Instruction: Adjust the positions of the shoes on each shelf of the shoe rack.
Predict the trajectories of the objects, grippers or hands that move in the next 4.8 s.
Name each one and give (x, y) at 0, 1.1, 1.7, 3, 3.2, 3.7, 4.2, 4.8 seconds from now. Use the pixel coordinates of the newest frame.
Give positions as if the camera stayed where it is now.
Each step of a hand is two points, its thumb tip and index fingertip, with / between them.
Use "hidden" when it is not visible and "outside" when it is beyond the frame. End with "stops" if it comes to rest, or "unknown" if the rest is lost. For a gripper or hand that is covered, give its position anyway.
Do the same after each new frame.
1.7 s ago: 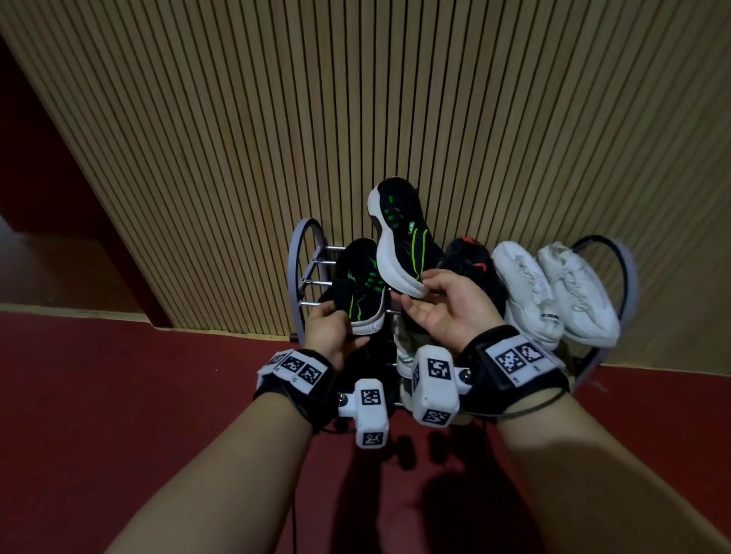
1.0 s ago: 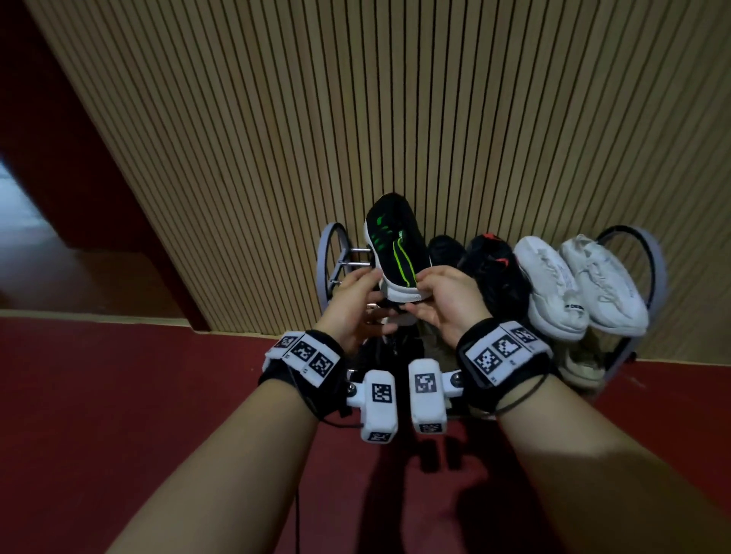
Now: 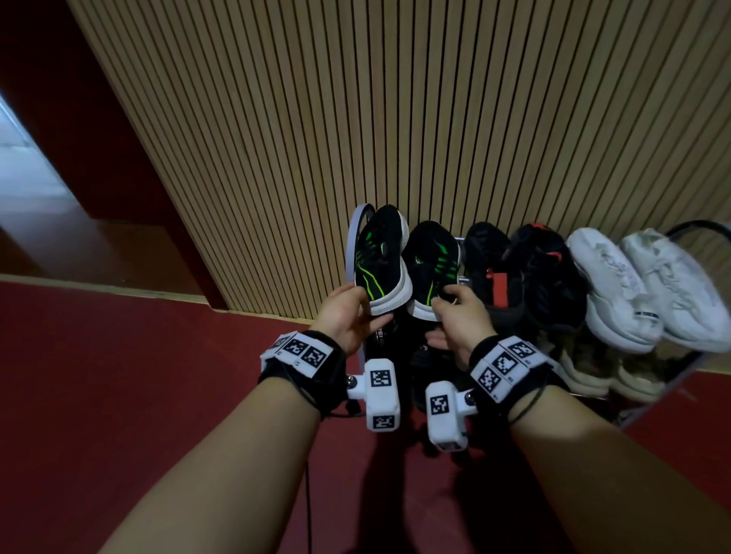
black sneaker with green stripes: (383, 259) (383, 265) (384, 265) (400, 265) stops
black sneaker with green stripes: (434, 268) (433, 266) (437, 269) (550, 293) stops
black sneaker with red tabs: (546, 278) (546, 278) (546, 278) (564, 276) (560, 276) (569, 270) (542, 245) (512, 278)
left hand: (369, 309)/(369, 290) (369, 302)/(362, 292) (373, 304)/(360, 292) (515, 322)/(511, 306) (496, 321)/(505, 310) (496, 316)/(506, 304) (464, 248)/(447, 226) (409, 313)/(423, 277)
right hand: (433, 298)/(440, 289) (432, 299)/(437, 296) (433, 312)/(435, 294) (556, 327)/(564, 307) (554, 327)/(552, 310) (581, 290)/(575, 292) (621, 268)/(655, 261) (616, 258)/(608, 208)

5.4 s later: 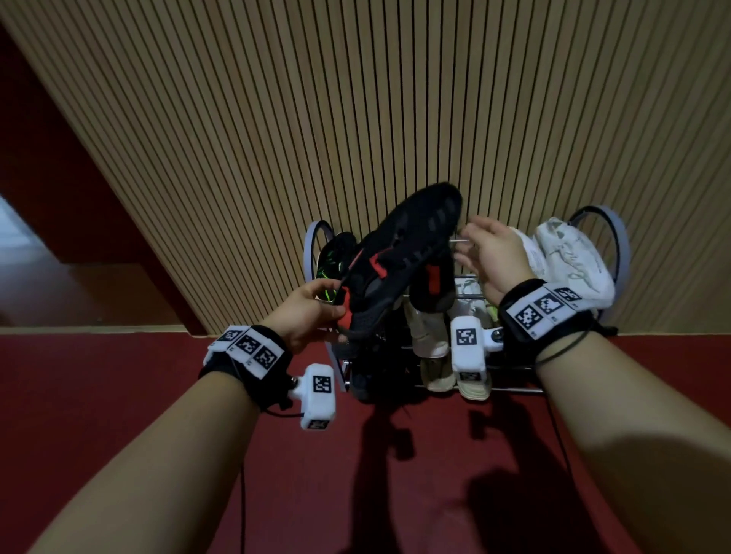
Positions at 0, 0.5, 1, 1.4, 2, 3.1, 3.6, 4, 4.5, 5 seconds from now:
black sneaker with red tabs: (397, 258) (368, 258) (405, 257) (445, 260) (441, 259) (444, 255) (451, 257) (453, 258) (472, 252) (496, 270)
black sneaker with red tabs: (433, 280) (427, 267) (463, 267) (486, 263) (487, 259) (487, 260) (493, 260) (500, 261) (532, 252) (532, 252)
left hand: (342, 313)/(349, 292) (349, 298)/(346, 290) (395, 292)/(402, 289) (432, 299)/(437, 296) (419, 295)/(433, 283) (458, 299)/(438, 286) (461, 298)/(439, 286) (454, 296)/(430, 279) (479, 291)/(448, 263) (534, 305)/(539, 278)
right hand: (468, 231)/(470, 219) (432, 294)/(435, 275) (465, 281)/(471, 277) (488, 278)/(493, 275) (496, 280)/(501, 280) (483, 290)/(486, 288) (478, 294)/(479, 292) (485, 298)/(484, 287) (533, 293)/(534, 274) (578, 296)/(586, 282)

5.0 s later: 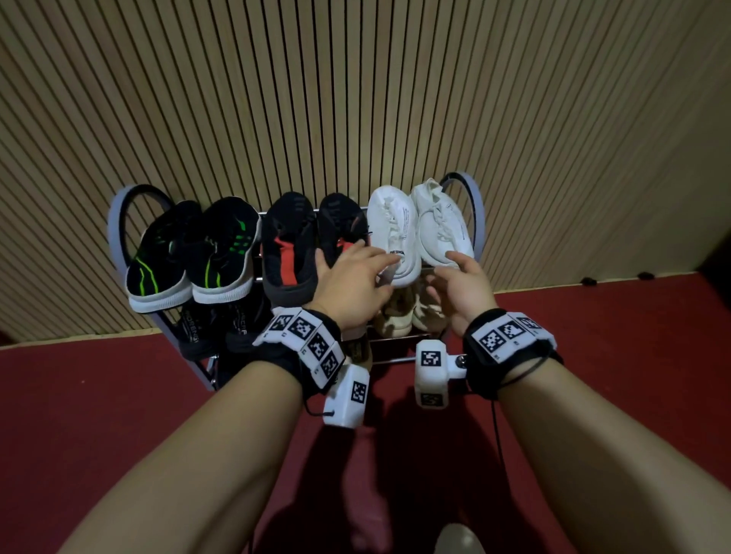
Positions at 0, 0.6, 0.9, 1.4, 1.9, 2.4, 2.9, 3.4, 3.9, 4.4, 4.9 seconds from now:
white lace-up sneaker: (442, 224) (443, 206) (419, 156) (344, 221) (347, 242) (316, 224) (355, 215) (395, 225) (400, 234) stops
white lace-up sneaker: (393, 234) (393, 234) (393, 234) (393, 234) (393, 234) (397, 241) (424, 221) (448, 231) (448, 236) (447, 228) (447, 235)
left hand: (391, 283)/(398, 253) (398, 287)/(402, 267) (366, 245)/(360, 218) (253, 218)/(226, 180) (263, 277)/(270, 244) (301, 250)/(301, 244) (346, 244)/(345, 232) (402, 245)/(393, 238) (414, 260)/(391, 257) (420, 263)/(390, 260) (424, 269)/(388, 265)
right hand: (435, 270)/(444, 254) (462, 230)/(456, 226) (457, 214)/(454, 217) (423, 233)/(425, 217) (421, 234)/(433, 199) (407, 268)/(414, 249) (411, 246)/(432, 242) (442, 256)/(459, 247) (445, 267)/(462, 257) (448, 268)/(459, 254) (448, 273)/(465, 267)

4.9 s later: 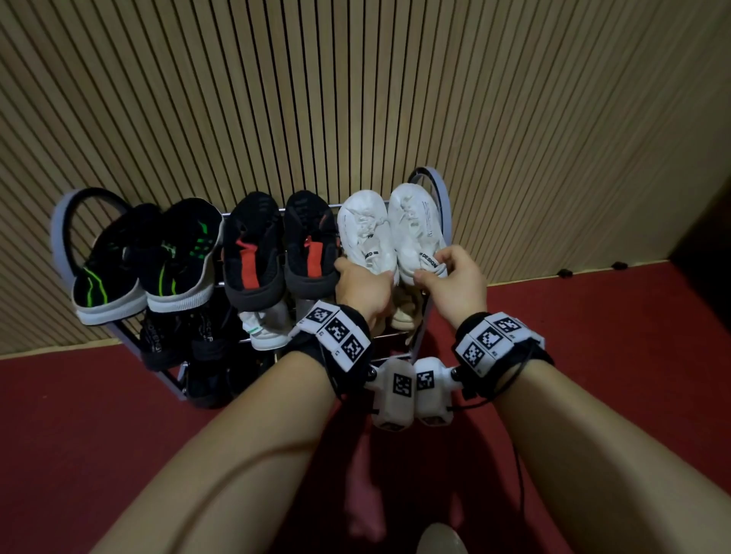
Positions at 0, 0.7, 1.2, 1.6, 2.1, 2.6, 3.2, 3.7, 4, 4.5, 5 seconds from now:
black sneaker with red tabs: (311, 244) (311, 244) (311, 244) (311, 244) (298, 237) (313, 243) stops
black shoe with white lettering: (211, 335) (211, 335) (211, 335) (211, 335) (211, 335) (211, 335) (193, 339) (206, 334) (209, 333) (203, 347) (204, 344)
left hand: (392, 268)/(356, 265) (384, 275)/(371, 260) (380, 275)/(368, 257) (330, 272)/(331, 264) (307, 303)/(314, 291) (199, 368)/(185, 377) (136, 400)/(148, 372) (150, 382)/(139, 344) (161, 381)/(154, 345) (147, 401)/(150, 385) (154, 389)/(152, 380)
right hand: (416, 272)/(433, 265) (417, 269)/(429, 252) (383, 270)/(379, 238) (369, 278)/(374, 247) (320, 288)/(327, 244) (245, 341)/(244, 302) (198, 384)/(200, 354) (201, 354)/(211, 339) (201, 349)/(208, 340) (207, 374)/(207, 366) (209, 368)/(210, 361)

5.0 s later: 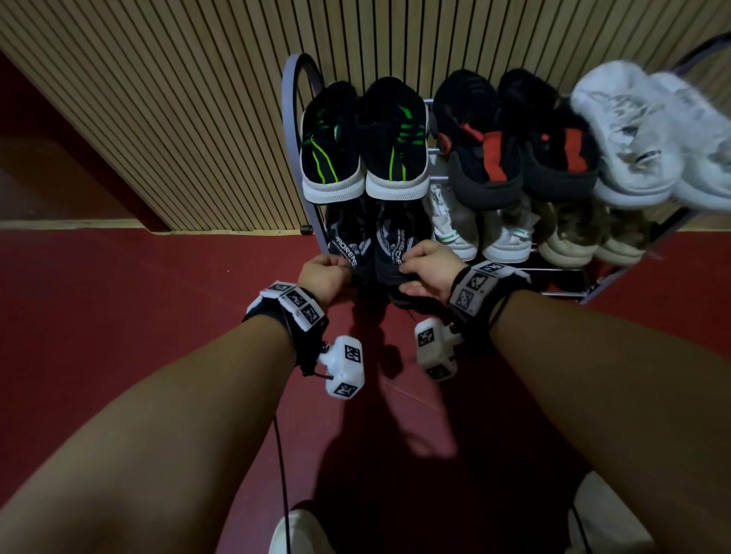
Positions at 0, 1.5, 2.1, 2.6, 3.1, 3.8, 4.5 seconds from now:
white sneaker with green heel mark: (452, 225) (454, 227) (455, 226) (450, 246) (450, 255) (456, 251) (492, 248)
white sneaker with green heel mark: (508, 234) (510, 232) (495, 232) (502, 241) (500, 248) (508, 249) (532, 236)
left hand: (349, 278)/(349, 270) (475, 242)/(436, 240) (463, 233)/(429, 236) (450, 275)/(430, 263) (444, 302)/(443, 298) (446, 292)/(440, 289) (502, 271)/(481, 255)
right hand: (400, 268)/(404, 261) (500, 246)/(517, 247) (490, 234)/(511, 245) (522, 229)/(511, 260) (506, 275)/(509, 275) (523, 287)/(511, 282) (549, 246)/(534, 249)

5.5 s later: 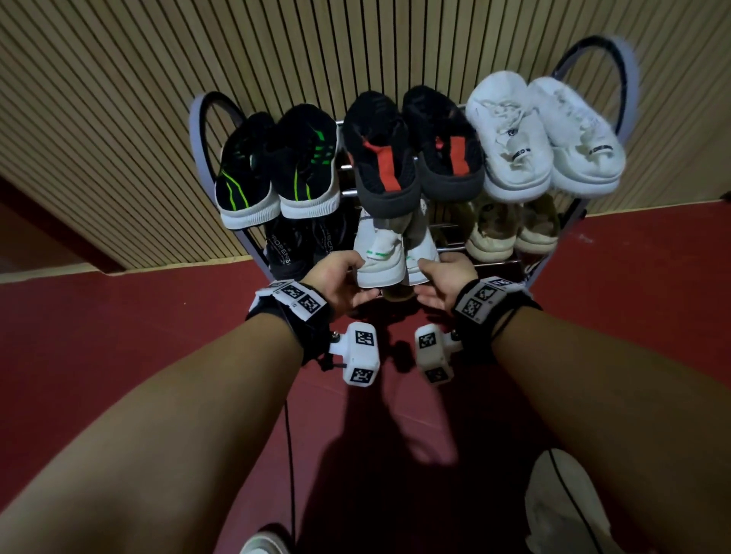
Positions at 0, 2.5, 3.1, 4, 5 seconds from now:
white sneaker with green heel mark: (419, 246) (436, 229) stops
beige sneaker: (492, 231) (492, 231) (502, 231) (507, 241) (501, 228)
beige sneaker: (538, 226) (538, 226) (538, 223) (548, 238) (550, 224)
left hand: (367, 269)/(378, 266) (436, 268)/(438, 266) (497, 265)/(488, 237) (492, 273)/(499, 268) (463, 283)/(469, 274)
right hand: (417, 261)/(423, 261) (501, 260)/(497, 258) (525, 243)/(527, 234) (541, 260)/(537, 261) (496, 253)/(498, 246)

